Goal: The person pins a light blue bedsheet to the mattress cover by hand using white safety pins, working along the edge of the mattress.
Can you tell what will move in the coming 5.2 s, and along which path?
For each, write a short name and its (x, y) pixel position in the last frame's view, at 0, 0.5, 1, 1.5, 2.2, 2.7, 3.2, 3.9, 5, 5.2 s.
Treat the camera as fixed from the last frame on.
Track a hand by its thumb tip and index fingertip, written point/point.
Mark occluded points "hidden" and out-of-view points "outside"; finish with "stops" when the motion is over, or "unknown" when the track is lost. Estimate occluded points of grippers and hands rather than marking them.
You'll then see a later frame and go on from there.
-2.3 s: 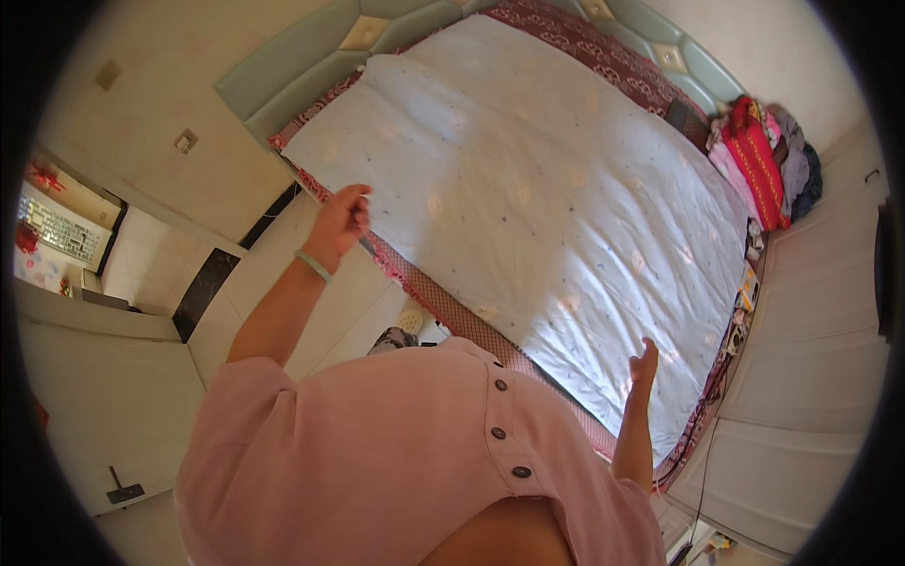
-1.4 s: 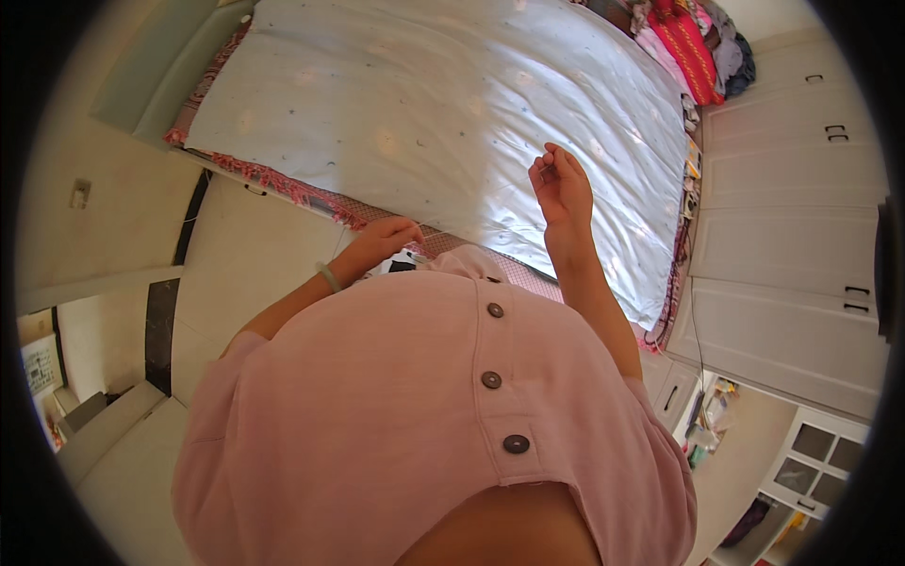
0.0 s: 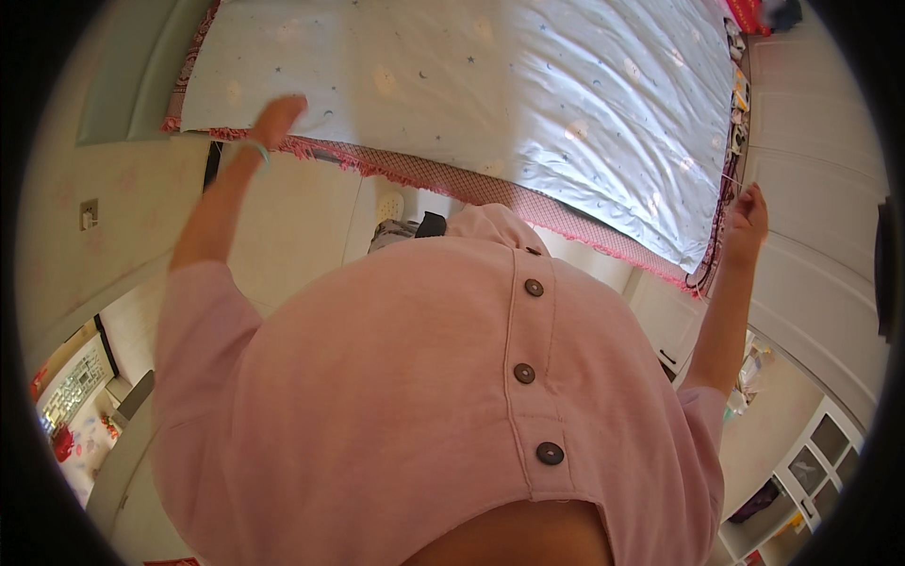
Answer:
light blue star-patterned bedsheet: (481, 64) (481, 64) (481, 64) (524, 114) (532, 122) (534, 121) (532, 118) (538, 108) (530, 105) (529, 105)
sewing needle with white thread: (745, 188) (741, 209) (595, 173) (528, 154) (519, 159) (518, 160) (515, 160) (507, 147) hidden hidden
left hand: (330, 103)/(331, 99) outside (420, 191)/(421, 192) (475, 166)/(473, 170) (483, 148)/(481, 150) (483, 149)/(480, 150) (485, 149)/(480, 149) (487, 146)/(481, 146) (490, 143)/(497, 144) (489, 143)/(495, 143)
right hand: (765, 217)/(767, 209) (747, 218)/(744, 213) (600, 171)/(598, 169) (531, 155)/(529, 156) (526, 160)/(524, 158) (526, 162)/(524, 159) (524, 162)/(520, 161) (508, 155)/(508, 153) (497, 151)/(514, 150) (498, 150)/(513, 148)

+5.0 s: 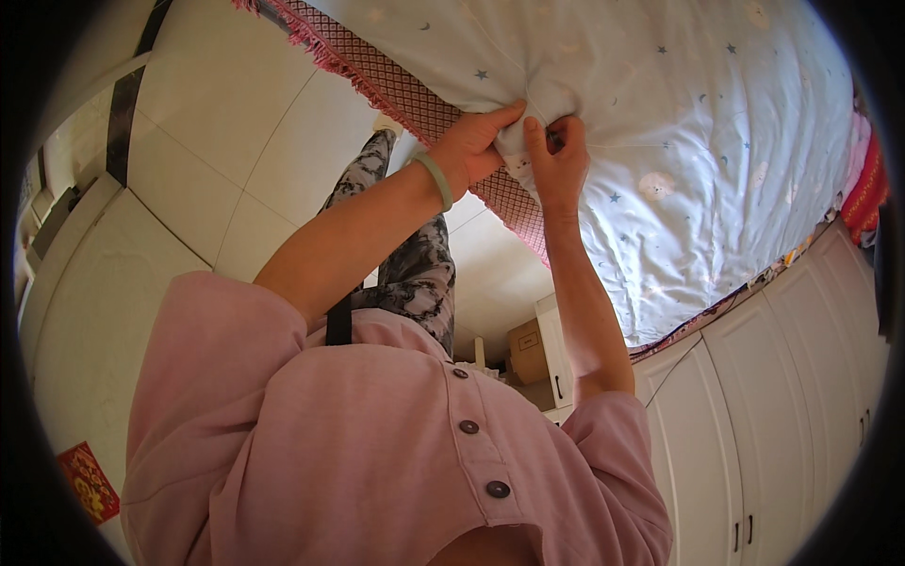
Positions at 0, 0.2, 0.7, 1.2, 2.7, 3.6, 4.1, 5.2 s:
light blue star-patterned bedsheet: (629, 99) (628, 98) (637, 93) (685, 102) (648, 109) (649, 104) (649, 97) (635, 91)
sewing needle with white thread: hidden hidden (526, 98) outside (534, 114) (520, 95) (526, 99) hidden
left hand: (520, 99)/(531, 99) (521, 99)/(528, 98) (525, 99)/(526, 95) (516, 90)/(519, 84) (488, 61)/(489, 50) (494, 68)/(481, 46) (485, 63)/(482, 52) (498, 71)/(509, 71)
right hand: (525, 121)/(551, 131) (527, 119)/(552, 128) (536, 119)/(534, 104) outside (541, 121)/(542, 117) (531, 105)/(527, 97) (528, 102)/(528, 102) (507, 85)/(532, 90)

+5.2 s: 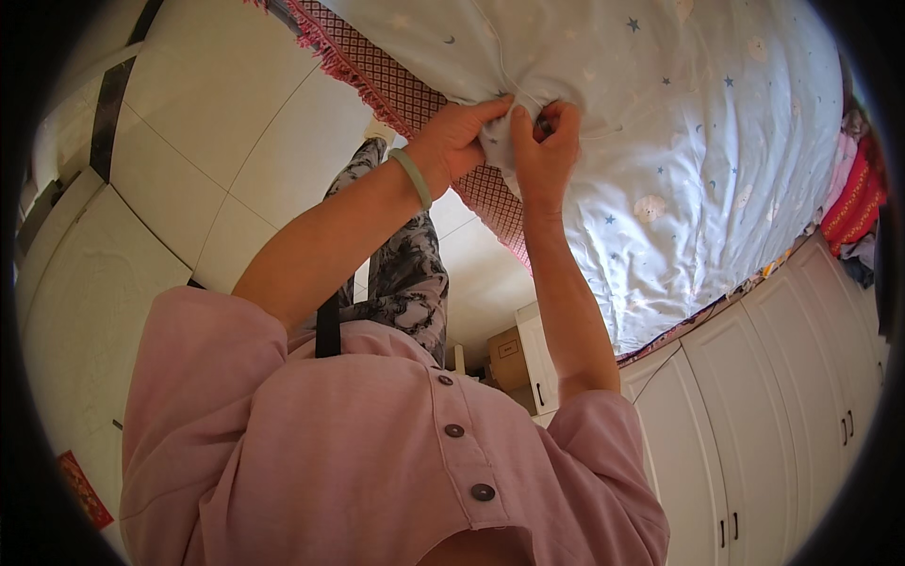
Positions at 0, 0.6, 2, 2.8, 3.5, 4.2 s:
light blue star-patterned bedsheet: (636, 120) (657, 111) (656, 116) (652, 119) (653, 105) (643, 96)
sewing needle with white thread: hidden (521, 89) (531, 112) (516, 101) (505, 73) hidden
left hand: (510, 94)/(518, 93) (516, 96)/(509, 80) (486, 55)/(478, 35) (479, 57)/(471, 31) (475, 54)/(463, 33) (474, 54)/(488, 55)
right hand: (519, 108)/(542, 115) (531, 104)/(534, 99) (539, 116)/(535, 112) (531, 114)/(526, 105) (507, 85)/(507, 81) (503, 84)/(518, 89)

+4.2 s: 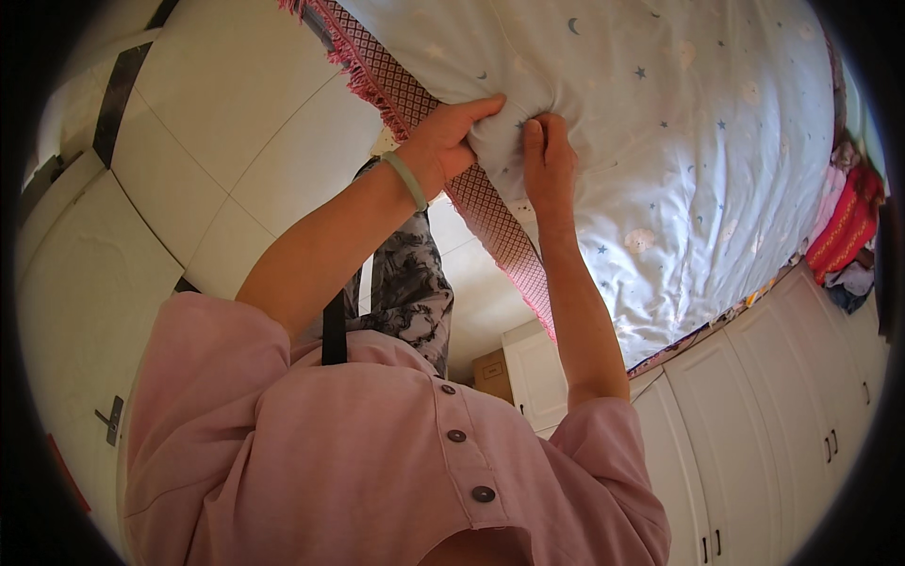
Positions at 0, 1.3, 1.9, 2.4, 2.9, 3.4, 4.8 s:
light blue star-patterned bedsheet: (643, 141) (652, 128) (656, 125) (645, 135) (645, 138) (647, 125) (642, 118)
sewing needle with white thread: hidden outside (561, 87) (504, 99) (500, 99) (488, 90) hidden
left hand: (499, 93)/(509, 93) (503, 94)/(497, 80) (458, 46)/(466, 44) (464, 43)/(465, 39) (458, 42)/(459, 39) (474, 54)/(456, 33) (476, 56)/(481, 57)
right hand: (523, 122)/(534, 128) outside/(493, 0) (578, 77)/(572, 73) (516, 107)/(514, 102) (512, 109)/(508, 100) (499, 99)/(494, 93) (475, 75)/(504, 89)

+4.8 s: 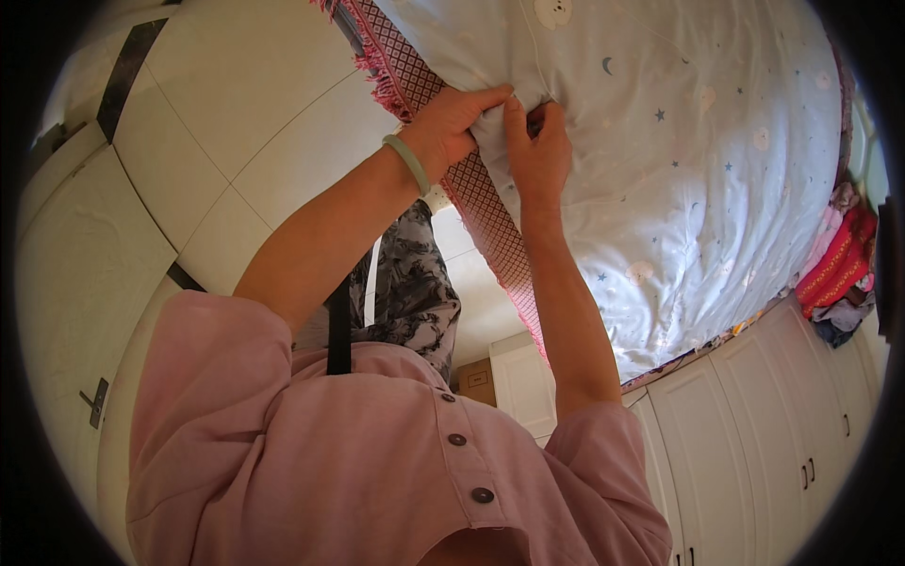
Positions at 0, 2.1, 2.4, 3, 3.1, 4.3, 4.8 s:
light blue star-patterned bedsheet: (658, 163) (658, 41) (642, 37) (638, 78) (637, 74) (621, 44) (609, 43)
left hand: (509, 84)/(512, 84) (472, 74)/(471, 72) (476, 74)/(473, 68) (479, 78)/(468, 58) (479, 78)/(468, 58) (476, 74)/(473, 59) (471, 72)/(467, 56)

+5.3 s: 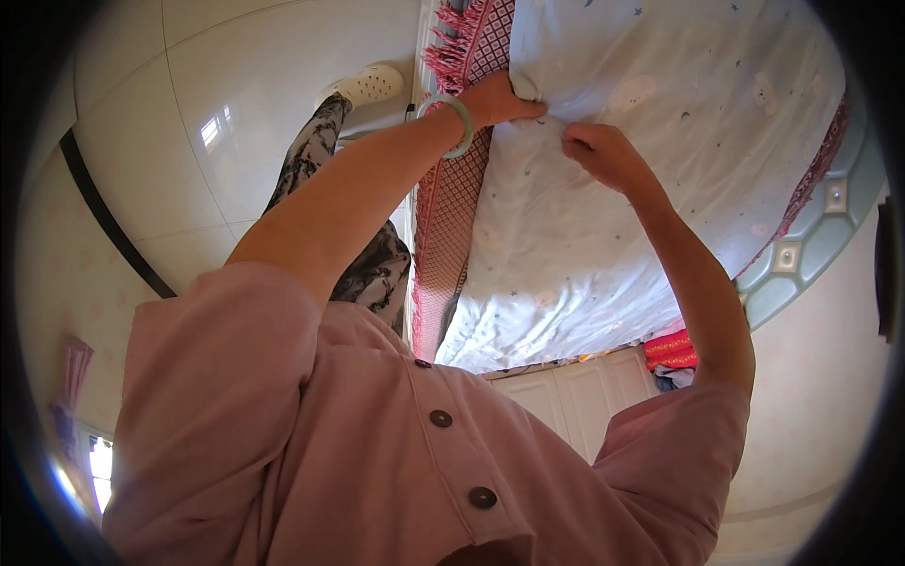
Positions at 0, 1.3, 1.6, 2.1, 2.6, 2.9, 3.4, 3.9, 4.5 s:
light blue star-patterned bedsheet: (643, 170) (624, 201) (598, 237) (545, 259) (564, 201) (569, 181) (615, 150) (647, 121) (640, 133)
sewing needle with white thread: (563, 136) hidden hidden (439, 325) hidden hidden hidden (632, 96) (631, 138)
left hand: (547, 111)/(541, 97) (543, 110)/(535, 86) (544, 115)/(534, 89) (511, 82)/(508, 72) (513, 96)/(510, 81) (518, 78)/(514, 69) outside outside (521, 56)/(518, 52)
right hand: (570, 140)/(566, 144) (789, 114)/(790, 114) (719, 208)/(719, 210) (448, 327)/(442, 324) (468, 337)/(464, 335) (447, 326)/(438, 325) (510, 307)/(508, 306) (628, 96)/(629, 95) (624, 132)/(628, 130)

